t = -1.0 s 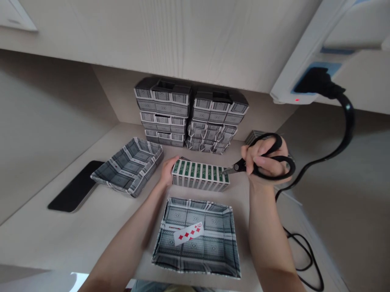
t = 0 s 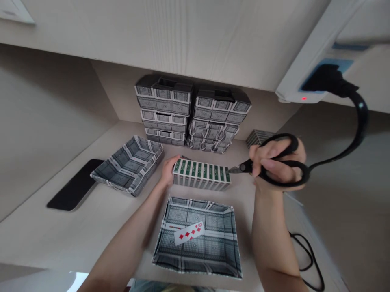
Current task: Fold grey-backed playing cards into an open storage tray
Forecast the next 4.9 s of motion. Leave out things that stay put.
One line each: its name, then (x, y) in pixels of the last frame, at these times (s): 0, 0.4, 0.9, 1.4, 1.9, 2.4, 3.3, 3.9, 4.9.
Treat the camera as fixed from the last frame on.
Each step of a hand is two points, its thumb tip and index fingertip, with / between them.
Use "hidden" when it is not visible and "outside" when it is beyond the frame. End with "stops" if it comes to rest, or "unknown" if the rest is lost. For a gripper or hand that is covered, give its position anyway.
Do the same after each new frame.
black-handled scissors: (259, 165) (252, 166) (253, 164) (270, 159) (272, 159) (245, 157) (268, 145) (269, 142) (251, 142)
wrapped pack of green-and-white card decks: (202, 174) (200, 175) (200, 174) (201, 173) (199, 170) (191, 161) (213, 162) stops
left hand: (179, 157)/(183, 162) (179, 157)/(183, 163) (179, 157)/(184, 162) (189, 172)/(183, 154) (184, 164)/(179, 154) (184, 168)/(169, 151) (208, 171)/(202, 142) (205, 182)/(201, 162) (205, 182)/(201, 163)
right hand: (265, 160)/(268, 158) (262, 164)/(265, 162) (260, 161)/(264, 159) (266, 140)/(274, 141) (263, 139)/(269, 140) (233, 153)/(233, 149) (280, 130)/(277, 134) (323, 135)/(288, 137) (301, 132)/(252, 133)

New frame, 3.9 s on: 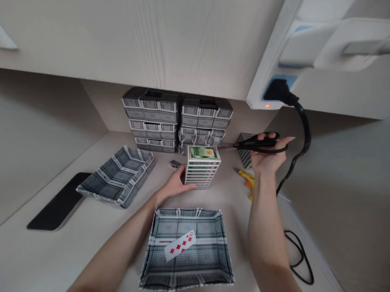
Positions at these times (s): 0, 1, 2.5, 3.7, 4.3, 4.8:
black-handled scissors: (251, 144) (235, 146) (218, 150) (234, 147) (229, 153) (235, 151)
right hand: (294, 136)/(267, 139) (275, 134)/(235, 137) (231, 134)/(224, 144) (250, 136)/(250, 140) (251, 147)/(243, 148) (255, 142)/(246, 145)

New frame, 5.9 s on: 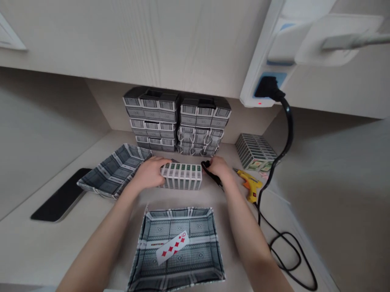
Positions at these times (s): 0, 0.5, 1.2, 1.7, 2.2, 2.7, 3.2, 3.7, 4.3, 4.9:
black-handled scissors: (211, 172) (191, 181) stops
left hand: (161, 179)/(172, 163) (164, 175)/(170, 159) (157, 167)/(161, 162) (157, 167)/(161, 162) (158, 166)/(161, 163) (157, 166)/(161, 163) (159, 165)/(164, 164) (161, 165)/(167, 165) (161, 166)/(167, 165) (158, 164)/(163, 161)
right hand: (204, 171)/(209, 168) (196, 173)/(204, 181) (196, 171)/(204, 176) (196, 172)/(205, 173) (196, 172)/(205, 176) (197, 171)/(206, 177) (202, 172)/(209, 175) (206, 181)/(209, 182) (207, 187)/(203, 181) (202, 198)/(200, 186)

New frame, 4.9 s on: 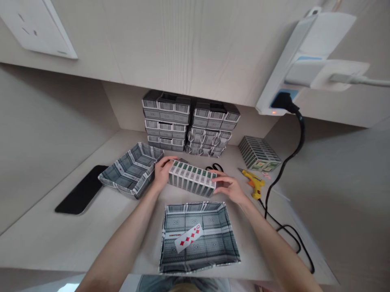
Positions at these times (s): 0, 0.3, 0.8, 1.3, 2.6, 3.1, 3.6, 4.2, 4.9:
black-handled scissors: (218, 170) (218, 170) (218, 170) (218, 170) (218, 170) (218, 170) (218, 170) (223, 177) (227, 178)
left hand: (172, 161)/(176, 159) (169, 163)/(167, 161) (177, 163)/(169, 153) (185, 167)/(169, 152) (185, 166)/(173, 153) stops
right hand: (214, 192)/(212, 182) (213, 191)/(212, 183) (209, 193)/(206, 184) (203, 195)/(196, 181) (207, 189)/(199, 179) (209, 185)/(203, 174) (213, 176)/(207, 174) (221, 178)/(212, 176) (231, 186)/(238, 188)

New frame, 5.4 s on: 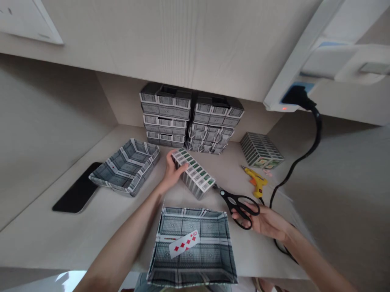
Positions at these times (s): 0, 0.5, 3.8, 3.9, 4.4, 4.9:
black-handled scissors: (235, 203) (243, 204) (198, 151) (203, 151) (222, 175) (221, 180)
wrapped pack of green-and-white card decks: (194, 172) (194, 172) (201, 179) stops
right hand: (246, 203)/(239, 212) (252, 203)/(243, 214) (197, 148)/(198, 161) (199, 153)/(204, 162) (218, 175)/(221, 175) (226, 190)/(229, 184)

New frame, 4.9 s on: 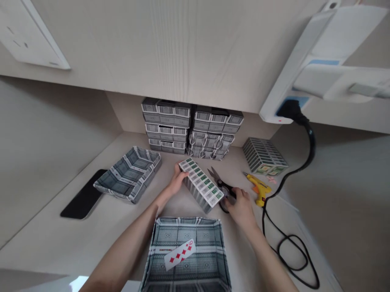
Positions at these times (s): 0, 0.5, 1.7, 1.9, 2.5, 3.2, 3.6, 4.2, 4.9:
wrapped pack of green-and-white card decks: (201, 185) (196, 181) stops
left hand: (186, 173)/(184, 164) (189, 164)/(188, 157) (197, 187)/(185, 189) (191, 184)/(185, 188) (188, 183)/(185, 192) (190, 185)/(183, 194) (190, 193)/(182, 200) (187, 192)/(183, 207) (193, 204)/(183, 216)
right hand: (227, 198)/(230, 191) (201, 187)/(208, 188) (206, 186)/(207, 198) (206, 187)/(207, 198) (205, 189)/(207, 201) (206, 190)/(206, 192) (211, 190)/(211, 194) (207, 194)/(211, 189) (207, 195)/(205, 189)

